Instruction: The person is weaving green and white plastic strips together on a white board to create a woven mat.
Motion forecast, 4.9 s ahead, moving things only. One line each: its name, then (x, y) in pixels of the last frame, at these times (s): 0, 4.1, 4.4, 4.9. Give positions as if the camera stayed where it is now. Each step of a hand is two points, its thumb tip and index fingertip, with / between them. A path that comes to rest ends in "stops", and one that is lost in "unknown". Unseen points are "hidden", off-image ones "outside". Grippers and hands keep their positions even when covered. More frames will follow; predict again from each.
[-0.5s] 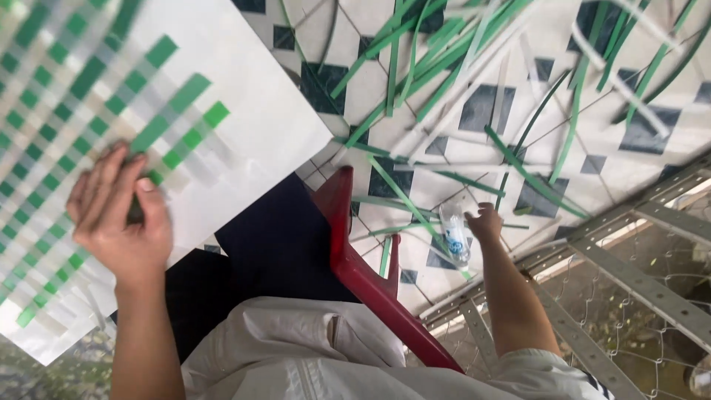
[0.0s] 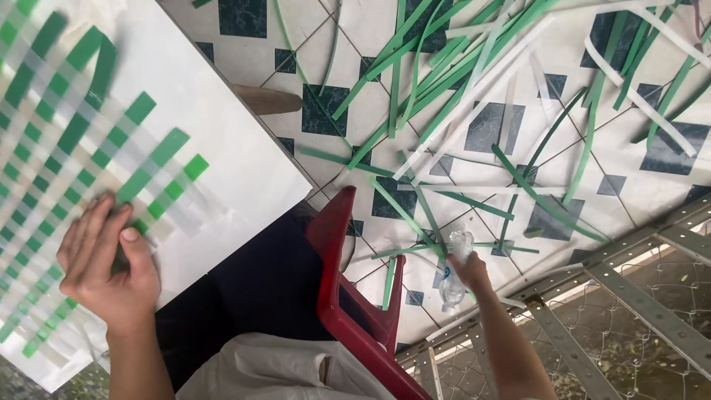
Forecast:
left hand: (122, 224)/(129, 208) (170, 249)/(167, 227) (81, 240)/(76, 217) (53, 288)/(48, 261)
right hand: (448, 254)/(469, 258) (354, 18)/(356, 25) (312, 60)/(322, 76) (343, 270)/(342, 256)

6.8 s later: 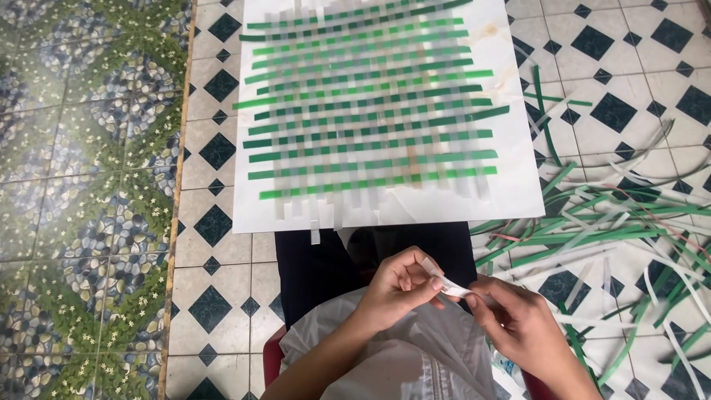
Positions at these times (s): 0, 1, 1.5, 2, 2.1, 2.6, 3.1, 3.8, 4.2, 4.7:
long white plastic strip: (453, 288) (460, 285) (478, 313) (476, 313) (475, 313) (477, 307) (486, 304) (483, 305) (461, 367) (466, 372)
left hand: (442, 282)/(437, 281) (456, 288)/(453, 285) (471, 304)/(457, 317) (469, 310)/(447, 328) (469, 312)/(449, 328) (474, 299)/(459, 304) (478, 298)/(464, 307) (479, 302)/(461, 313) (480, 302)/(469, 315) (480, 303)/(469, 312)
right hand: (471, 301)/(467, 297) (475, 296)/(470, 305) (475, 280)/(490, 310) (473, 273)/(490, 307) (471, 274)/(491, 306) (478, 272)/(491, 303) (487, 269)/(492, 300) (491, 268)/(501, 299) (503, 255)/(503, 289) (499, 256)/(499, 285)

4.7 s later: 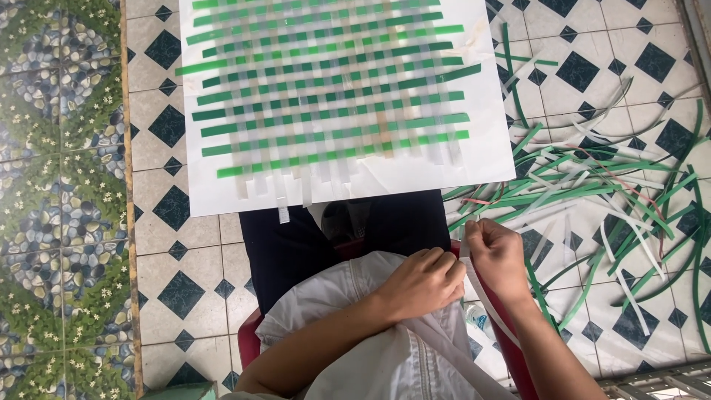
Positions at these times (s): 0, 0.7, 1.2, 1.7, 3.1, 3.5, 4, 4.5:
long white plastic strip: (444, 339) (462, 324) (478, 304) (485, 258) (483, 259) (487, 265) (491, 268) (492, 288)
translucent white plastic strip: (480, 289) (488, 258) (509, 253) (522, 245) (503, 247) (503, 254) (505, 257) (511, 264)
left hand: (457, 272)/(446, 282) (471, 296)/(460, 299) (472, 308)/(463, 316) (505, 283)/(490, 282) (485, 268)/(469, 288) (484, 284)/(470, 295) (483, 291)/(470, 303) (491, 304)/(463, 314)
right hand: (474, 223)/(474, 251) (506, 216)/(504, 244) (543, 208)/(536, 235) (549, 236)/(533, 246) (528, 208)/(517, 238) (532, 209)/(524, 239) (530, 213)/(524, 241) (541, 217)/(534, 249)

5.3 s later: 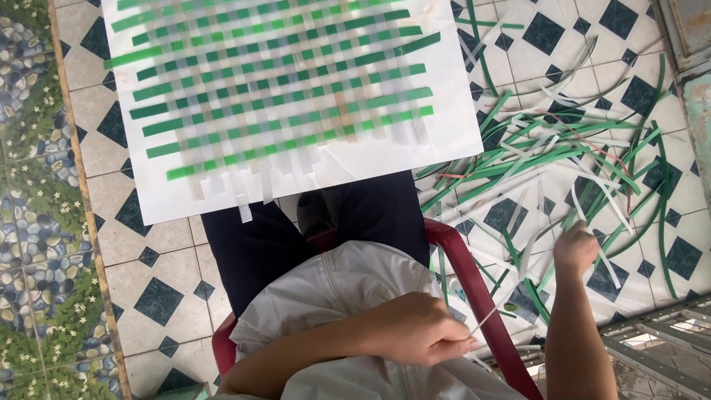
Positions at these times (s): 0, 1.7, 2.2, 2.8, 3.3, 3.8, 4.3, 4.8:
long white plastic strip: (467, 339) hidden (313, 226) (349, 247) (301, 223) (309, 207) (356, 201) (364, 202)
translucent white plastic strip: (524, 261) (619, 315) (680, 209) (469, 196) (407, 194) (392, 187) (493, 174) (518, 202)
right hand: (581, 220)/(564, 243) (664, 326)/(645, 324) outside/(684, 197) (393, 237)/(407, 180) (385, 201)/(405, 200) (379, 193)/(379, 188) (473, 216)/(466, 209) (488, 247)/(479, 245)

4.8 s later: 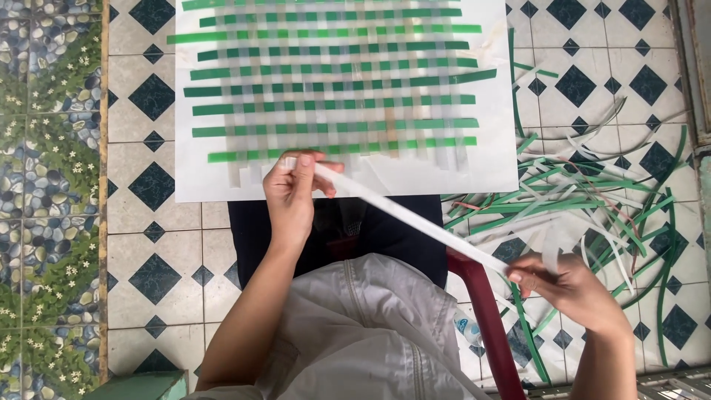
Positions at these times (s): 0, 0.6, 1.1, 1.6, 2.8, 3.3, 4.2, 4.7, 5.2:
long white plastic strip: (405, 218) (368, 206) (377, 201) (395, 265) (398, 241) (371, 260) (368, 284) (441, 103) (430, 65)
translucent white plastic strip: (553, 244) (568, 231) (599, 231) (528, 257) hidden hidden hidden hidden hidden
left hand: (307, 155)/(322, 158) (195, 137)/(227, 160) (196, 138)/(221, 171) (388, 238)/(387, 201) (403, 255)/(380, 260) (444, 276)/(424, 266) (414, 300)/(407, 279) (442, 121)/(459, 116) (433, 26)/(432, 30)
right hand: (516, 284)/(506, 280) (529, 252)/(534, 250) (535, 231)/(561, 246) (468, 258)/(496, 268) (519, 291)/(523, 312) (445, 297)/(457, 268) (536, 284)/(565, 285) (396, 253)/(390, 239) (456, 189)/(448, 206)

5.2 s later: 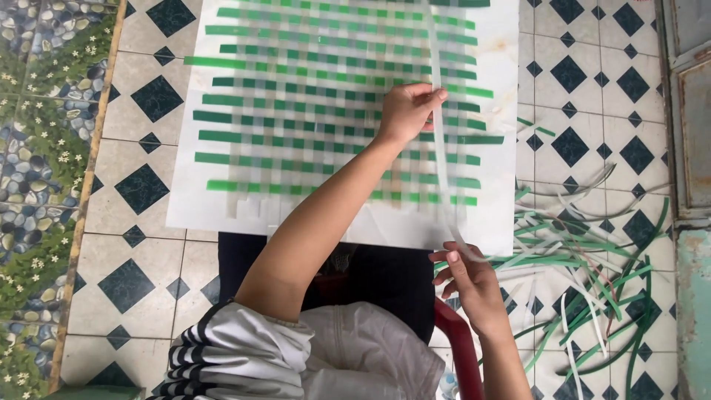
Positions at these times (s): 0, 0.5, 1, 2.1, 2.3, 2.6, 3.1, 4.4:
long white plastic strip: (439, 128) (444, 100) (437, 113) (508, 265) (456, 238) (439, 233) (434, 232) (430, 213)
left hand: (446, 91)/(444, 92) (445, 66)/(445, 80) (440, 71)/(433, 90) (500, 285)/(490, 286) (427, 194)/(427, 195) (423, 204)/(421, 191) (424, 206)/(424, 189) (426, 203)/(425, 184)
right hand: (450, 252)/(440, 266) (459, 217)/(460, 218) (419, 238)/(428, 224) (533, 254)/(524, 262) (468, 257)/(464, 277) (449, 247)/(444, 270) (442, 244)/(433, 268) (435, 223)/(426, 244)

